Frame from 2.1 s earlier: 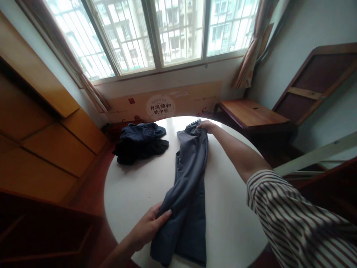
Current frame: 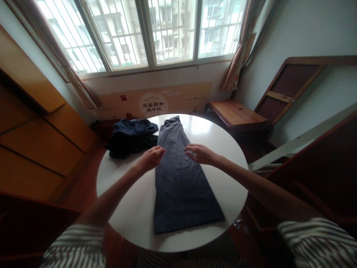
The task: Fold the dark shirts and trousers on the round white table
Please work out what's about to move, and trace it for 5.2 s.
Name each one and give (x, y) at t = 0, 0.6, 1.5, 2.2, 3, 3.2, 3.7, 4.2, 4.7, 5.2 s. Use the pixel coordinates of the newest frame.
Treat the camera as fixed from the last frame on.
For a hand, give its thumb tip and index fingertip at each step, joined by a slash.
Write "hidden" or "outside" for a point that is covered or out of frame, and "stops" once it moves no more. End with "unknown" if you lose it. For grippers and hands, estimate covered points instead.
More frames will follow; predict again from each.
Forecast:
left hand: (165, 153)/(167, 152) (174, 132)/(173, 127) (176, 130)/(177, 126) (171, 132)/(173, 127) (153, 229)/(162, 218) (152, 235)/(157, 240) (152, 216)/(151, 224) (173, 150)/(172, 144) (169, 144)/(169, 137) (170, 144)/(169, 137)
right hand: (184, 157)/(185, 156) (176, 197)/(163, 179) (180, 139)/(178, 136) (163, 194)/(152, 178) (166, 174)/(157, 166) (167, 175)/(157, 166) (162, 185)/(156, 173) (173, 259)/(157, 216) (170, 144)/(166, 139) (173, 126)/(177, 123)

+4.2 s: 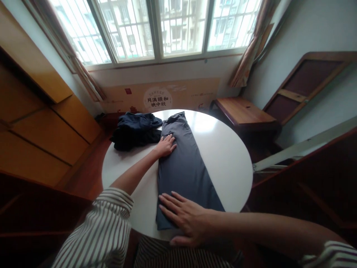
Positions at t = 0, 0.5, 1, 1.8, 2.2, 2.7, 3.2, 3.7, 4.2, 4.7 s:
dark grey trousers: (184, 170) (184, 170) (184, 170) (184, 170) (182, 168) (183, 169) (183, 168) (184, 186) (183, 181) (180, 167)
left hand: (177, 145)/(176, 139) (173, 139)/(173, 133) (174, 140)/(173, 133) (177, 159)/(182, 153) (160, 233)/(166, 212) (150, 218)/(164, 216) (162, 202)/(171, 202) (164, 242)/(169, 237) (159, 212)/(168, 211) (160, 170)/(157, 185)
right hand: (173, 248)/(159, 207) (174, 140)/(170, 134) (178, 121)/(181, 119) (204, 192)/(196, 173) (217, 215)/(206, 207) (229, 211)/(210, 207) (223, 208)/(210, 204) (241, 243)/(222, 234) (209, 239)/(195, 214) (183, 226)/(192, 190)

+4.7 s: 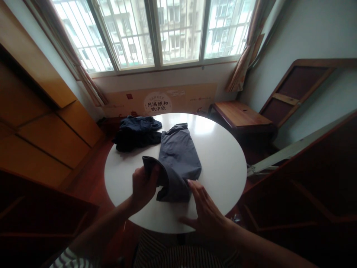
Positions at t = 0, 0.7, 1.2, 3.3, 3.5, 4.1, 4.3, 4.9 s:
dark grey trousers: (177, 164) (178, 161) (179, 151) (185, 168) (185, 168) (185, 164) stops
left hand: (158, 165)/(156, 179) (162, 173)/(165, 173) (157, 137)/(156, 146) (178, 148)/(179, 142) (167, 146)/(168, 141) (164, 164)/(161, 168) (165, 164)/(163, 169) (169, 175)/(170, 173)
right hand: (180, 219)/(188, 184) (196, 193)/(182, 179) (208, 145)/(204, 146) (178, 152)/(178, 145) (182, 148)/(182, 142) (166, 197)/(167, 193) (166, 199)/(168, 199) (173, 184)/(169, 182)

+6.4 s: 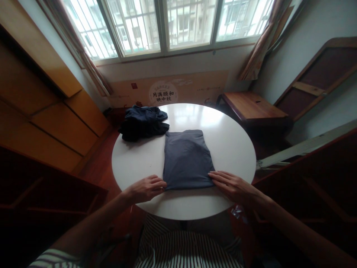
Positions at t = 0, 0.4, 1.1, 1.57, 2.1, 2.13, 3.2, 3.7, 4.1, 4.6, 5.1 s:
dark grey trousers: (188, 160) (188, 165) (187, 160) (197, 162) (191, 157) (191, 157) (194, 159) stops
left hand: (162, 190)/(162, 193) (169, 199)/(173, 192) (162, 176)/(168, 170) (167, 111)/(169, 112) (176, 171)/(179, 162) (177, 174)/(179, 163) (163, 169)/(170, 164) (170, 170)/(173, 173) (172, 147)/(172, 141) (176, 143)/(175, 142) (170, 141)/(172, 136)
right hand: (220, 184)/(209, 183) (222, 192)/(209, 187) (224, 170)/(217, 167) (216, 106)/(211, 109) (193, 182)/(189, 167) (193, 183)/(189, 167) (181, 169)/(173, 163) (182, 157)/(176, 157) (181, 156)/(176, 158) (185, 152)/(180, 153) (176, 166)/(172, 167)

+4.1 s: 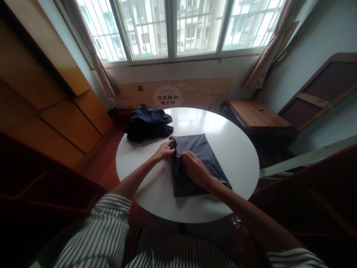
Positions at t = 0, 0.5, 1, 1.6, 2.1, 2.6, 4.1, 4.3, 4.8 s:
left hand: (176, 149)/(176, 143) (180, 145)/(178, 145) (173, 143)/(176, 138) (174, 139)/(172, 137) (178, 161)/(175, 166) (171, 161)/(178, 153) (176, 163)/(178, 161) (176, 163)/(176, 160) (180, 159)/(177, 162)
right hand: (185, 158)/(180, 160) (189, 154)/(184, 155) (180, 168)/(175, 168) (182, 173)/(176, 170) (185, 173)/(178, 174) (178, 168)/(176, 162) (176, 163)/(183, 163) (177, 168)/(182, 163) (176, 168)/(183, 160)

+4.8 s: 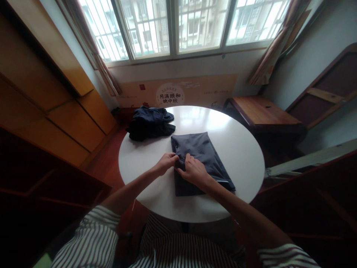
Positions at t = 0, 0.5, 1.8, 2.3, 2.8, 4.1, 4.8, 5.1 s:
dark grey trousers: (200, 162) (201, 162) (197, 168) (197, 168) (196, 167) stops
left hand: (182, 158)/(179, 161) (178, 140)/(177, 143) (198, 135)/(198, 134) (197, 136)/(198, 136) (197, 135)/(197, 136) (185, 184)/(188, 179) (185, 181)/(185, 184) (185, 185)/(185, 187)
right hand: (178, 167)/(185, 159) (185, 165)/(179, 166) (206, 147)/(210, 153) (210, 147)/(214, 153) (210, 159)/(217, 166) (218, 174)/(229, 183) (186, 135)/(186, 136) (186, 135)/(186, 137)

